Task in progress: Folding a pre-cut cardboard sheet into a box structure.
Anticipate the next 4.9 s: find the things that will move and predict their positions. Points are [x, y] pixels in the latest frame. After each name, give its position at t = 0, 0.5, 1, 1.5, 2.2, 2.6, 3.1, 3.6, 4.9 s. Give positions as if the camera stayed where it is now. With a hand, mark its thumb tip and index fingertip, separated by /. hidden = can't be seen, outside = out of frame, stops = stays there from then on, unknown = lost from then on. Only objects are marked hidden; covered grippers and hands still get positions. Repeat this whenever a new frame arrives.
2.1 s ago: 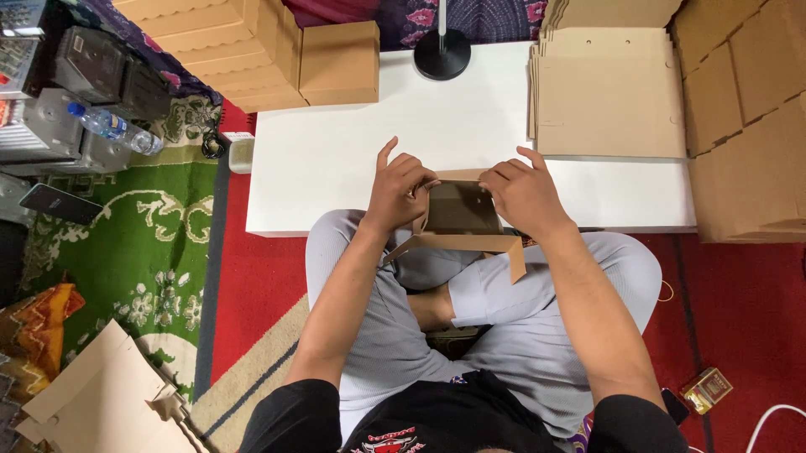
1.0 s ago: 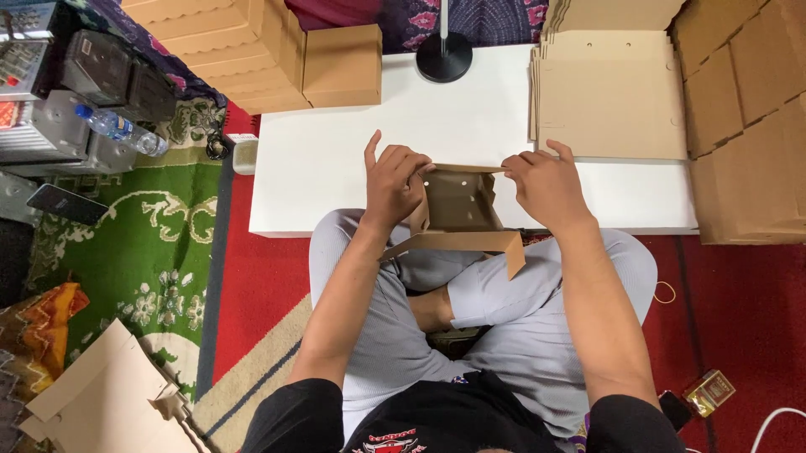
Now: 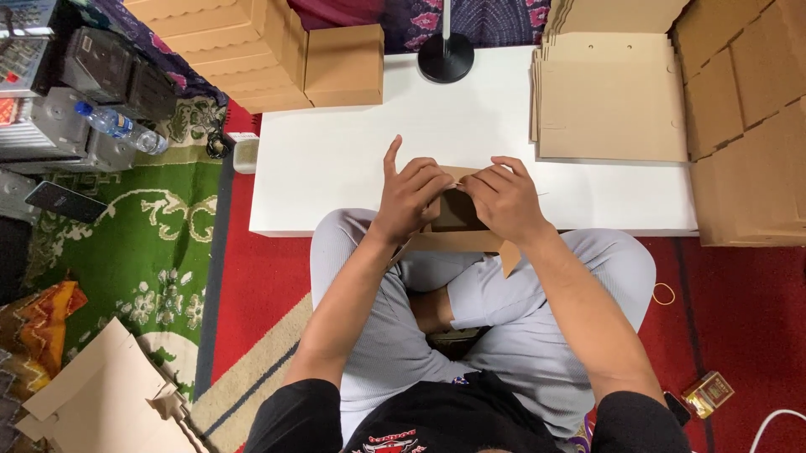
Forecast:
brown die-cut cardboard box blank: [456, 214] [449, 203] [450, 203] [454, 185] [460, 171] [439, 151] [444, 177] [472, 150] [472, 141]
left hand: [450, 179]/[451, 185] [413, 150]/[417, 156] [413, 149]/[418, 152] [438, 163]/[389, 123] [431, 169]/[438, 166] [422, 156]/[419, 154] [417, 148]/[416, 148] [422, 164]/[433, 159] [416, 162]/[420, 161]
right hand: [468, 183]/[463, 183] [494, 163]/[493, 165] [501, 162]/[499, 164] [544, 136]/[544, 140] [592, 118]/[626, 97] [500, 158]/[503, 148] [484, 176]/[482, 168] [520, 145]/[519, 135] [522, 151]/[519, 143]

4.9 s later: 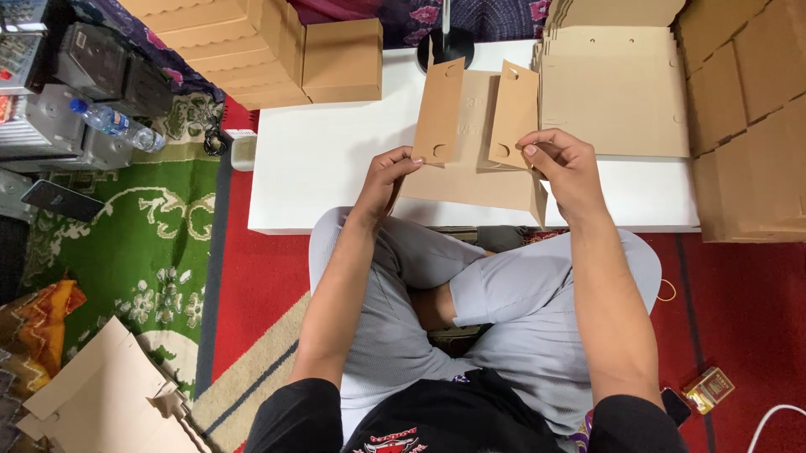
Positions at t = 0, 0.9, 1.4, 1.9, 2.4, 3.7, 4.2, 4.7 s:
brown die-cut cardboard box blank: [475, 138] [468, 139] [470, 139] [475, 133] [473, 130] [468, 124] [466, 142] [461, 189]
left hand: [418, 159]/[422, 159] [401, 150]/[402, 158] [403, 152]/[405, 141] [413, 176]/[416, 145] [417, 163]/[416, 145] [428, 159]/[414, 141] [430, 186]/[414, 171] [427, 235]/[402, 211]
right hand: [526, 148]/[523, 140] [517, 165]/[516, 157] [518, 177]/[516, 158] [537, 161]/[541, 150] [540, 159]/[546, 147] [510, 152]/[514, 147] [507, 175]/[511, 167] [514, 228]/[519, 228]

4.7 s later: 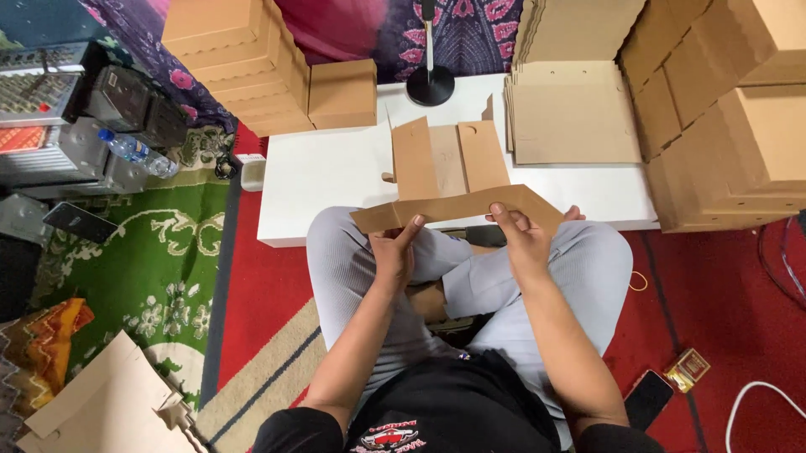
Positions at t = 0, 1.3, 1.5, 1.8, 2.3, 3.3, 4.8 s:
brown die-cut cardboard box blank: [450, 174] [442, 184] [449, 178] [472, 126] [470, 56] [444, 111] [449, 114]
left hand: [423, 212]/[402, 194] [389, 234]/[376, 226] [387, 236]/[385, 237] [405, 166]/[400, 161] [425, 83]/[420, 85] [440, 146]/[437, 168] [435, 147]/[432, 170]
right hand: [495, 204]/[498, 205] [494, 241]/[511, 224] [503, 245]/[511, 238] [519, 196]/[524, 196] [512, 106]/[511, 112] [448, 145]/[450, 160] [490, 141]/[480, 158]

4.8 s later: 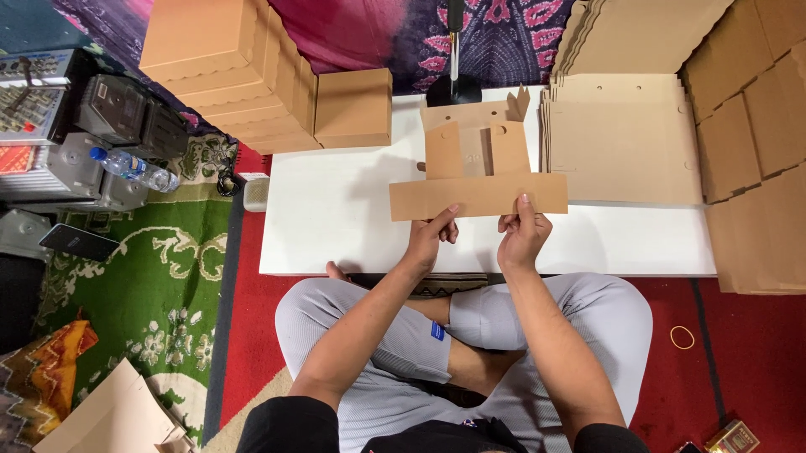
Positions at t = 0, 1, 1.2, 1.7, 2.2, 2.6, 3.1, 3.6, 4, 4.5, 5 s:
left hand: [457, 206]/[452, 232] [451, 208]/[446, 230] [452, 207]/[444, 230] [437, 199]/[439, 226] [428, 197]/[441, 228] [427, 200]/[442, 230] [421, 197]/[441, 230] [433, 202]/[439, 231] [454, 214]/[448, 240] [445, 214]/[432, 235] [447, 218]/[435, 237]
right hand: [524, 196]/[510, 215] [506, 200]/[498, 224] [513, 200]/[504, 220] [512, 201]/[499, 225] [521, 203]/[498, 225] [528, 204]/[498, 225] [527, 205]/[498, 226] [497, 208]/[486, 236] [470, 216]/[466, 242] [526, 201]/[507, 225] [508, 201]/[499, 225]

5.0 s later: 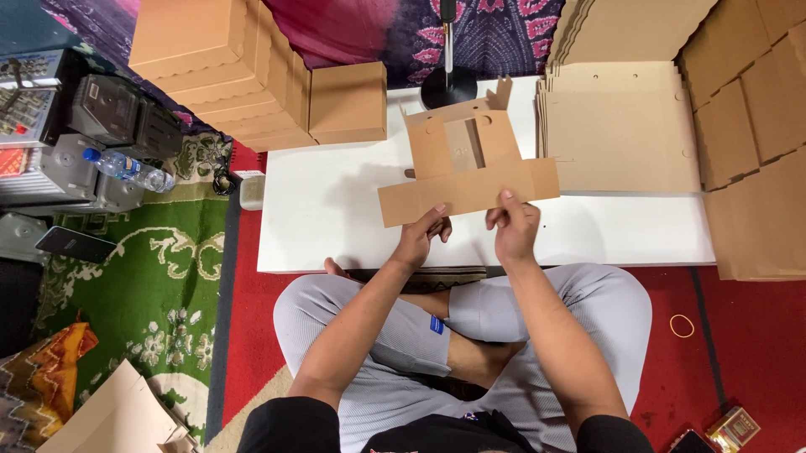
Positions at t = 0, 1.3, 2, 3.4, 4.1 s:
brown die-cut cardboard box blank: [465, 156] [472, 173] [469, 174] [466, 169] [464, 167]
left hand: [444, 211]/[432, 230] [455, 218]/[446, 244] [459, 228]/[445, 252] [446, 217]/[438, 233] [436, 211]/[435, 230]
right hand: [504, 192]/[496, 216] [479, 215]/[468, 240] [473, 217]/[471, 238] [511, 204]/[499, 228] [518, 204]/[493, 229]

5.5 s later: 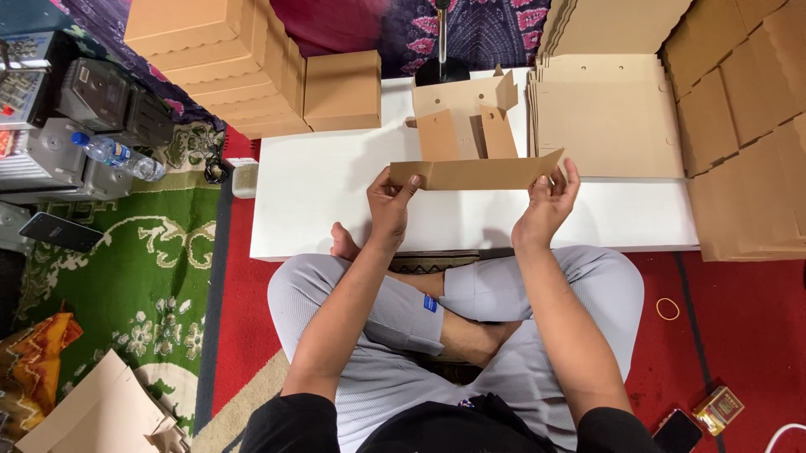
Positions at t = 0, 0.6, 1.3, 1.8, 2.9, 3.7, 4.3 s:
brown die-cut cardboard box blank: [466, 142] [462, 154] [456, 172] [465, 185] [460, 193] stops
left hand: [418, 177]/[410, 168] [412, 172]/[394, 140] [429, 184]/[428, 184] [435, 191]/[437, 175] [449, 200]/[439, 184] [439, 198]/[449, 194] [425, 197]/[445, 181]
right hand: [543, 178]/[571, 162] [533, 180]/[521, 167] [512, 177]/[510, 176] [521, 174]/[519, 174] [481, 203]/[490, 188] [487, 198]/[490, 193] [503, 186]/[502, 181]

